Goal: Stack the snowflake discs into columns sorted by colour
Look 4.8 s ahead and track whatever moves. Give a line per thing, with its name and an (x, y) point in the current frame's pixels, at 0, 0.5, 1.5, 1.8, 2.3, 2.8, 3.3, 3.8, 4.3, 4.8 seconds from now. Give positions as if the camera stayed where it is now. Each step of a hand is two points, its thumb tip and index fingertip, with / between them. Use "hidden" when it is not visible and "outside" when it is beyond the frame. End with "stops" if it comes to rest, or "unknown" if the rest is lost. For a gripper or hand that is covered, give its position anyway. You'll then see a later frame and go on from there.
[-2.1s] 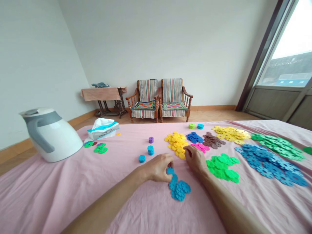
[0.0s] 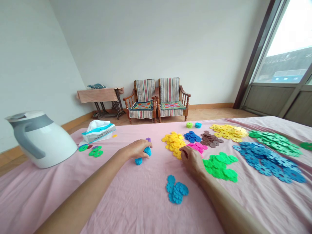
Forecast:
left hand: (147, 157)/(153, 150) (147, 157)/(151, 152) (148, 155)/(151, 153) (147, 150)/(150, 141) (139, 153)/(143, 146) (140, 154)/(146, 145) (141, 154)/(147, 148) (139, 154)/(144, 144) (139, 153)/(144, 144) (138, 168)/(142, 167)
right hand: (183, 152)/(179, 151) (183, 152)/(179, 152) (183, 152)/(179, 152) (183, 152)/(179, 151) (161, 156)/(157, 146) (158, 157)/(152, 147) (157, 158)/(151, 148) (157, 155)/(153, 146) (160, 153)/(155, 147) (172, 180)/(170, 176)

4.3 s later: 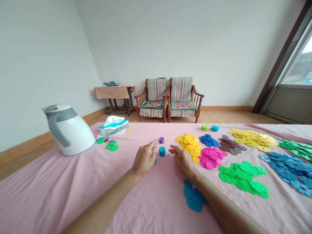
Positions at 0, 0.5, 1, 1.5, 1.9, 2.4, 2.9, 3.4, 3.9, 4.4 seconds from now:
blue snowflake disc: hidden (187, 182) (183, 173) (156, 156) (152, 156) stops
small pile of blue snowflake discs: (194, 197) (194, 197) (194, 197) (194, 197) (194, 197) (194, 197) (188, 195) (170, 173) stops
left hand: (154, 151)/(159, 143) (154, 166)/(158, 165) (152, 165)/(153, 154) stops
right hand: (176, 154)/(170, 146) (190, 184)/(187, 179) (184, 177)/(184, 175) (160, 157)/(159, 159) (155, 154)/(155, 161) (199, 199)/(188, 183) (194, 206)/(185, 194) (177, 171)/(170, 163) (180, 170)/(177, 169) (177, 169)/(175, 164)

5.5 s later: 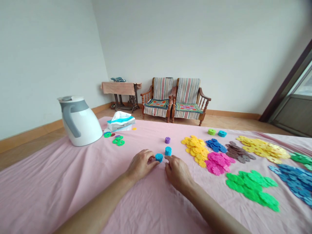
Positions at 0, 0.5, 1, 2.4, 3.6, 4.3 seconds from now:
blue snowflake disc: hidden hidden hidden (170, 172) (160, 155) (160, 154)
left hand: (158, 162)/(156, 161) (158, 161)/(156, 161) (157, 159)/(156, 159) (171, 177)/(171, 174) (161, 158)/(163, 152) (171, 175)/(173, 173)
right hand: (168, 164)/(164, 160) (166, 163)/(163, 163) (175, 159)/(170, 158) (192, 159)/(187, 159) stops

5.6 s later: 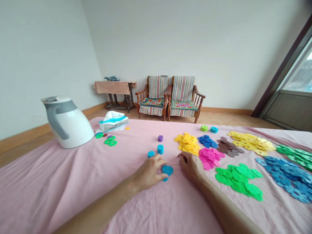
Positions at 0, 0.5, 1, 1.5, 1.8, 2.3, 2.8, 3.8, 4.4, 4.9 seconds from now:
blue snowflake disc: (165, 169) (162, 166) (151, 153) (151, 153) (151, 153) (151, 153) (151, 153) hidden hidden hidden
blue snowflake disc: hidden hidden hidden hidden hidden (170, 169) (170, 172) (151, 153) stops
left hand: (167, 177)/(170, 169) (163, 171)/(164, 165) (152, 157)/(153, 153) (152, 157)/(153, 153) (152, 157)/(153, 154) (166, 175)/(168, 165) (172, 177)/(173, 172) (150, 156)/(152, 153) (151, 155)/(153, 150) (165, 186)/(165, 176)

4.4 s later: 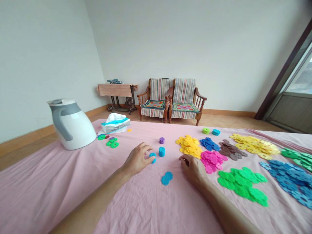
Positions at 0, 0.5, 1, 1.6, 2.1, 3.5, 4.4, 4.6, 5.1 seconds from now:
blue snowflake disc: (165, 180) (165, 180) (162, 171) (152, 154) (152, 155) (153, 155) hidden hidden hidden
blue snowflake disc: (169, 175) (169, 175) (169, 175) (169, 175) (169, 175) (167, 179) (152, 155) stops
left hand: (153, 156)/(154, 152) (166, 189)/(166, 179) (162, 175)/(164, 171) (149, 157)/(154, 152) (150, 157)/(154, 154) (166, 182)/(169, 178) (152, 158)/(152, 154) stops

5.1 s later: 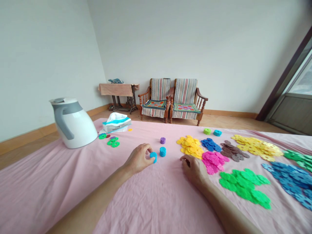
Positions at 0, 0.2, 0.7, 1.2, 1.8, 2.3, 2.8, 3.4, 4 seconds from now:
pile of pink snowflake discs: (214, 162) (214, 162) (214, 162) (214, 162) (214, 162) (208, 160) (208, 162) (206, 168) (194, 190)
left hand: (152, 158)/(153, 155) (152, 157)/(153, 155) (165, 183)/(167, 192) (168, 181)/(164, 192) (167, 178)/(164, 191) (165, 179)/(164, 190) (165, 179)/(164, 190) (165, 179)/(164, 190) (166, 177)/(167, 188)
right hand: (185, 161)/(181, 162) (185, 160)/(181, 162) (185, 161)/(181, 162) (186, 160)/(182, 162) (189, 154)/(184, 153) (204, 150)/(209, 148) (204, 155)/(207, 154) (202, 164)/(205, 161) (191, 177)/(188, 173)

